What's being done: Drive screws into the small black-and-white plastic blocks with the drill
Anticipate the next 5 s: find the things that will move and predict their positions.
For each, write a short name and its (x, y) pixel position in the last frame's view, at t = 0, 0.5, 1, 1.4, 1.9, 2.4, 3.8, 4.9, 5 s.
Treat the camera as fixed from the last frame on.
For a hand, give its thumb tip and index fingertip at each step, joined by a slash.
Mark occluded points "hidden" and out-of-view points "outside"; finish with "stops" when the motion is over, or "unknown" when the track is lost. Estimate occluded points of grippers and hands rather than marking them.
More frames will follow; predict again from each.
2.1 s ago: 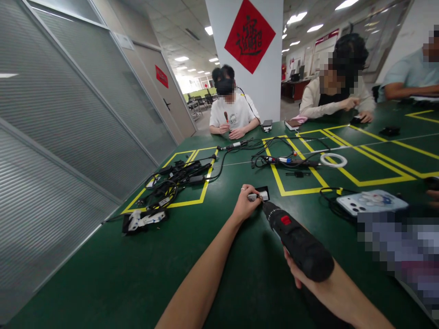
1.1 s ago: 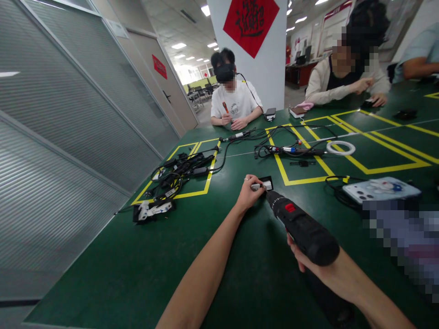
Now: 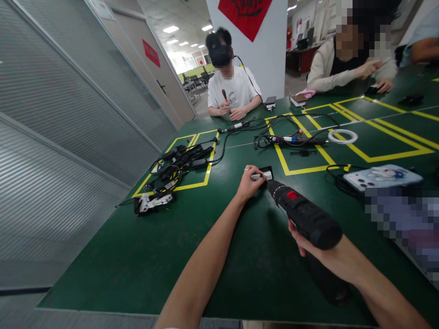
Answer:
right hand: (294, 237)/(288, 227) (294, 236)/(287, 222) (293, 236)/(285, 214) (293, 238)/(285, 211) (295, 237)/(285, 211) (293, 238)/(285, 208) (294, 238)/(285, 215) (293, 238)/(289, 202) (293, 237)/(288, 203)

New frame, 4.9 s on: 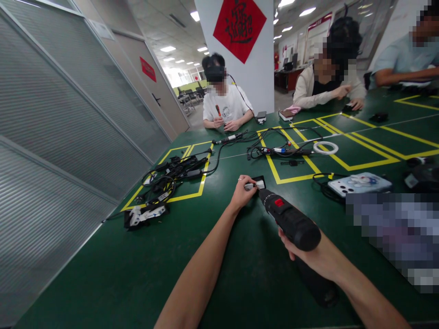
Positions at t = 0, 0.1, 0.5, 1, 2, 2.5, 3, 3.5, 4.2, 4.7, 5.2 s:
right hand: (284, 242)/(280, 208) (284, 242)/(279, 210) (283, 242)/(277, 214) (284, 239)/(280, 233) (283, 243)/(280, 208) (284, 242)/(279, 209) (284, 241)/(277, 230) (284, 242)/(276, 221) (284, 240)/(279, 234) (282, 238)/(279, 232) (282, 237)/(281, 230)

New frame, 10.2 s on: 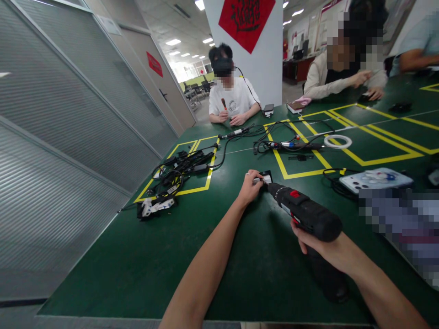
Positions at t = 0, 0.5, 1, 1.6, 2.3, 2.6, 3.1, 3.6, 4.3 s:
right hand: (293, 231)/(292, 233) (292, 231)/(293, 228) (293, 234)/(291, 231) (292, 233)/(289, 224) (292, 233)/(289, 222) (291, 233)/(288, 222) (291, 234)/(287, 220) (291, 232)/(289, 225) (291, 234)/(289, 221)

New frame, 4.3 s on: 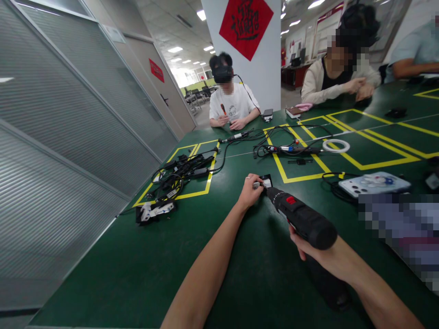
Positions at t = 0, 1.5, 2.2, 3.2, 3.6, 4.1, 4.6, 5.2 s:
black cordless drill with red switch: (306, 227) (306, 227) (316, 226) (314, 226) (308, 227) (306, 228) (304, 229) (297, 231)
right hand: (292, 238)/(289, 225) (291, 238)/(288, 227) (299, 235)/(293, 230) (296, 236)/(290, 225) (294, 239)/(293, 236) (294, 241)/(290, 228) (293, 243)/(287, 222) (288, 246)/(285, 211)

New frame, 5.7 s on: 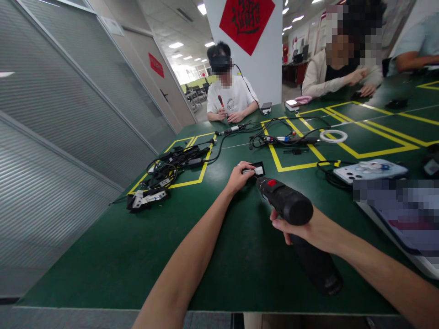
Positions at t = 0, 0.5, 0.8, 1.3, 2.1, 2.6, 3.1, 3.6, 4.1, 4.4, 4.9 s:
black cordless drill with red switch: (289, 208) (298, 204) (294, 206) (288, 208) (300, 202) (299, 201) (300, 202) (300, 196) (285, 192) stops
right hand: (276, 225)/(271, 212) (281, 218)/(280, 216) (279, 221)/(276, 217) (275, 226)/(271, 217) (284, 217)/(277, 206) (284, 217)/(278, 210) (283, 216)/(282, 214) (282, 207)/(281, 210) (272, 209)/(272, 203) (274, 207)/(275, 204) (275, 207)/(276, 208)

